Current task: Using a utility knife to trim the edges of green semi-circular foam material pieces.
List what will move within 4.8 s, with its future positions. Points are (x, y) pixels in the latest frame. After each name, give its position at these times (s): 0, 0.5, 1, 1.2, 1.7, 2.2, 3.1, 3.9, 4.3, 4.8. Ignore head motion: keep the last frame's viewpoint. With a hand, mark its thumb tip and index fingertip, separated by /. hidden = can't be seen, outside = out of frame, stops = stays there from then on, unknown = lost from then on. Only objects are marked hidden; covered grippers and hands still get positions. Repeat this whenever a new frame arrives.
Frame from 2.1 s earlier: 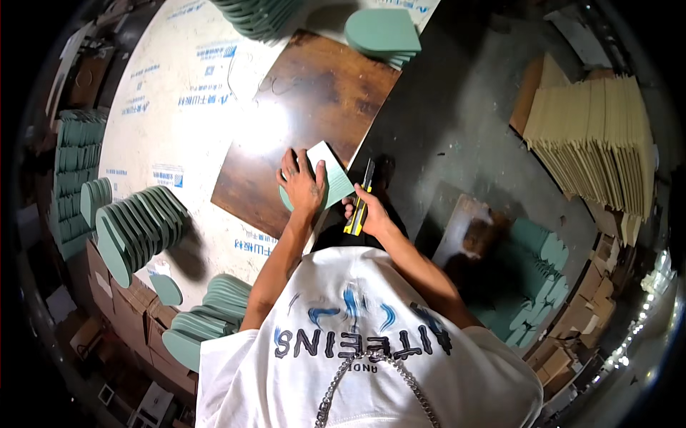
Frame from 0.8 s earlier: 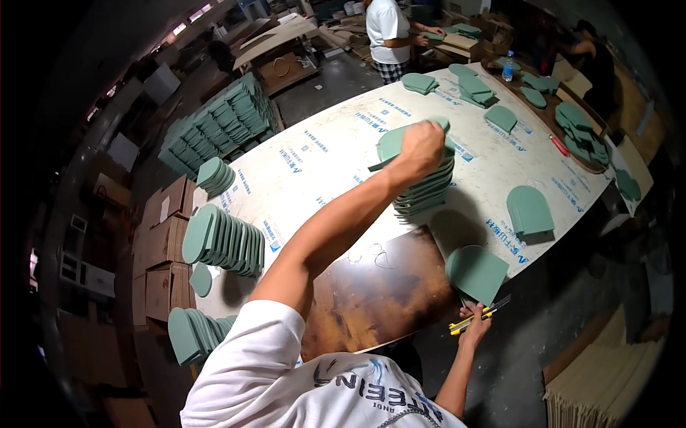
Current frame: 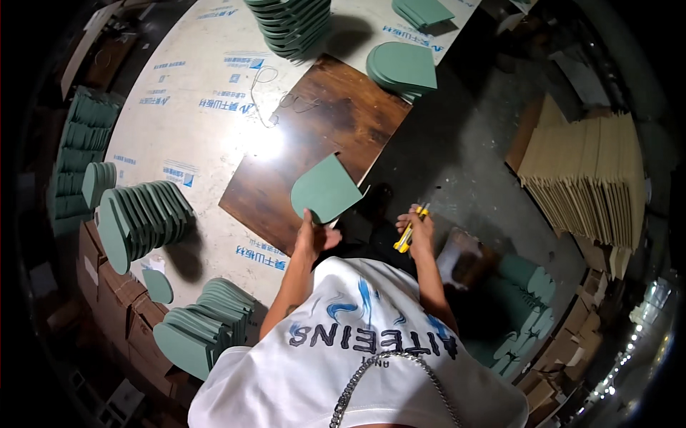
yellow utility knife: (412, 229) (387, 222) (386, 222) (386, 222) (383, 230) (369, 212) (442, 257) (384, 220) (399, 221) (392, 210)
green semi-circular foam piece: (326, 189) (333, 198) (333, 199) (333, 200) (332, 199) (329, 199) (333, 279) (323, 246) (333, 248) (323, 228)
left hand: (306, 209)/(330, 223) (340, 180)/(323, 164) (345, 180)/(326, 165) (344, 180)/(327, 164) (344, 180)/(327, 164) (340, 176)/(326, 164) (362, 264)/(375, 238) (345, 220)/(348, 240) (355, 223)/(347, 243) (340, 201)/(334, 226)
right hand: (410, 209)/(410, 204) (379, 219)/(386, 217) (377, 219)/(386, 226) (380, 220)/(383, 224) (378, 229)/(385, 227) (358, 208)/(361, 202) (396, 272)/(392, 244) (373, 211)/(362, 215) (385, 215)/(376, 219) (377, 204)/(373, 203)

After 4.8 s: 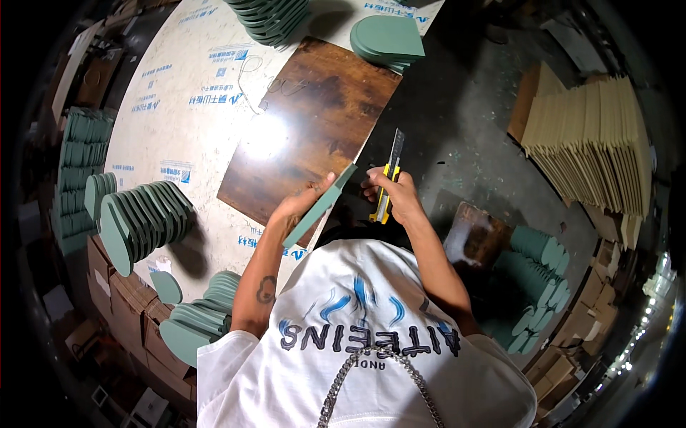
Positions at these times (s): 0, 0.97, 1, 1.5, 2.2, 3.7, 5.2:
yellow utility knife: (388, 180) (382, 215) (382, 215) (372, 236) (377, 161) (452, 103) (375, 199)
green semi-circular foam piece: (319, 207) (330, 184) (330, 185) (332, 186) (333, 172) (396, 41) (396, 41)
green semi-circular foam piece: hidden hidden hidden hidden outside outside (315, 172)
left hand: (333, 175)/(330, 203) (327, 168)/(318, 153) (327, 168)/(318, 153) (329, 169)/(319, 155) (314, 153)/(311, 150) (200, 3)/outside (331, 163)/(310, 146)
right hand: (372, 175)/(367, 175) (373, 213)/(381, 215) (374, 214)/(382, 216) (372, 243)/(378, 238) (357, 166)/(360, 163) (440, 93)/(441, 93) (370, 203)/(372, 191)

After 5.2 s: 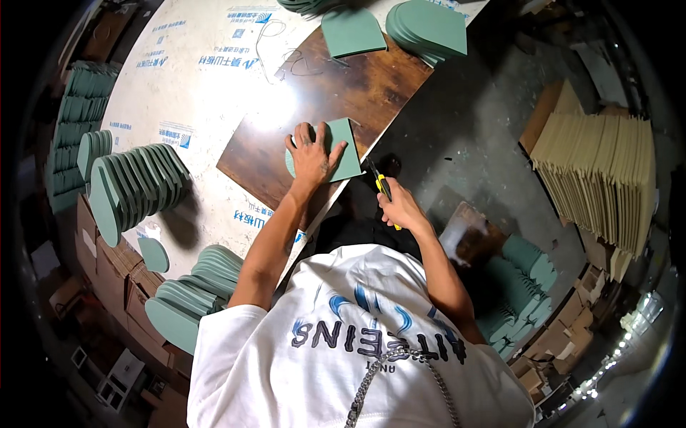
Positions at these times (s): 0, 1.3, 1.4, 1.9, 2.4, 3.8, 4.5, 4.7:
yellow utility knife: (384, 189) (386, 200) (384, 200) (381, 183) (409, 149) (389, 199) (377, 181) (394, 155)
green semi-circular foam piece: (325, 151) (332, 157) (332, 157) (332, 157) (345, 148) (338, 150) (338, 150) (352, 140)
right hand: (378, 194)/(382, 181) (380, 203)/(387, 204) (379, 203)/(386, 205) (369, 179)/(369, 171) (389, 143)/(393, 140) (384, 199)/(391, 199) (365, 176)/(370, 166) (380, 151)/(383, 146)

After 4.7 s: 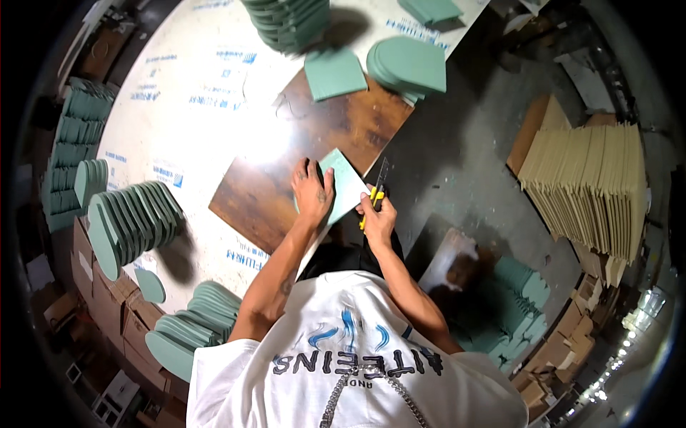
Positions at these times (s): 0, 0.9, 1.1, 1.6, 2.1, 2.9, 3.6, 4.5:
yellow utility knife: (375, 197) (441, 103) (445, 119) (382, 177) (401, 178) (398, 223) (384, 229) (374, 209)
green semi-circular foam piece: (333, 186) (410, 56) stops
green semi-circular foam piece: (334, 73) (330, 84) (330, 87) (347, 133) (362, 148) (339, 184) (330, 186) (332, 184)
left hand: (329, 171)/(313, 160) (327, 87)/(322, 54) (325, 92)/(316, 65) (337, 146)/(328, 111) (347, 158)/(332, 137) (320, 175)/(316, 155) (342, 171)/(331, 153) (337, 169)/(323, 153)
right hand: (362, 194)/(365, 188) (431, 92)/(434, 88) (446, 99)/(448, 97) (373, 166)/(373, 162) (399, 164)/(397, 161) (390, 219)/(395, 213) (378, 230)/(383, 236) (357, 201)/(363, 196)

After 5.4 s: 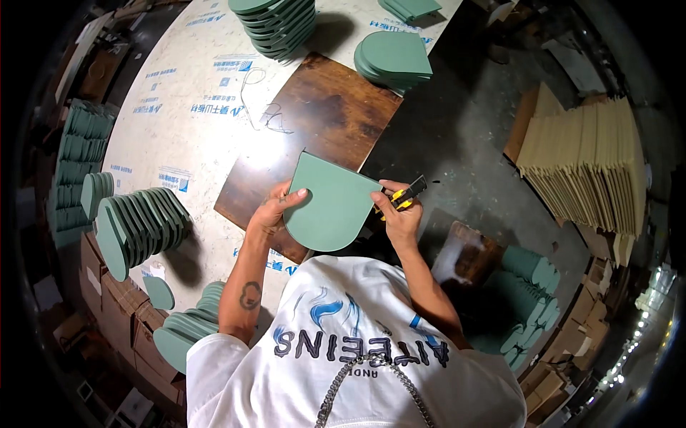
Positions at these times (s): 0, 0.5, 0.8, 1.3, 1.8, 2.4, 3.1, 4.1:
yellow utility knife: (401, 197) (397, 218) (377, 213) (378, 222) (377, 233) (362, 190) (384, 209) (374, 198)
green semi-circular foam piece: (329, 202) (325, 184) (328, 186) (327, 189) (329, 188) (331, 172) (333, 162) (344, 151)
left hand: (306, 191)/(314, 185) (347, 217)/(349, 185) (337, 174)/(321, 153) (338, 176)/(321, 156) (340, 176)/(324, 155) (305, 152)/(305, 149) (336, 163)/(326, 141) (331, 141)/(313, 128)
right hand: (373, 193)/(380, 186) (391, 210)/(395, 204) (370, 208)/(376, 213) (373, 223)/(378, 229) (365, 226)/(369, 229) (349, 181)/(350, 170) (377, 199)/(375, 201) (373, 208)/(381, 194)

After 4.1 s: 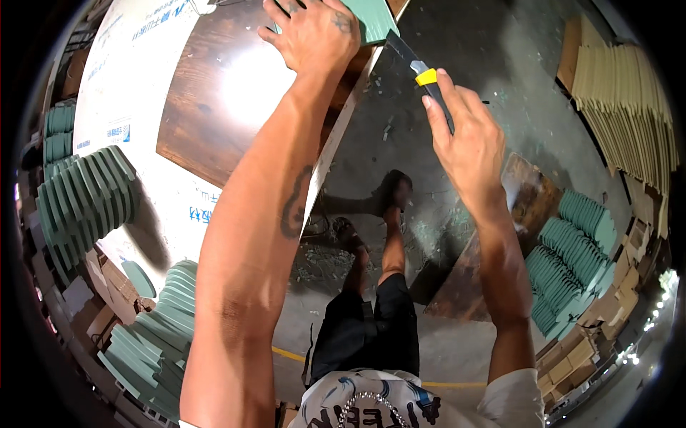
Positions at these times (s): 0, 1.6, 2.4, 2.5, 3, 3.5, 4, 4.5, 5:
yellow utility knife: (429, 82) outside (391, 4) (394, 6) outside (381, 2) outside outside outside
green semi-circular foam piece: (359, 15) (336, 13) (326, 23) (321, 25) (312, 16) (283, 17) stops
left hand: outside (331, 11)/outside (292, 14)/(264, 6) (290, 15)/(266, 7) (294, 19)/(273, 7) (275, 1)/(234, 12) (276, 17)/(235, 22) stops
right hand: (429, 102)/(441, 75) (396, 5)/outside (401, 18)/outside (410, 25)/outside outside (403, 13)/outside outside outside outside

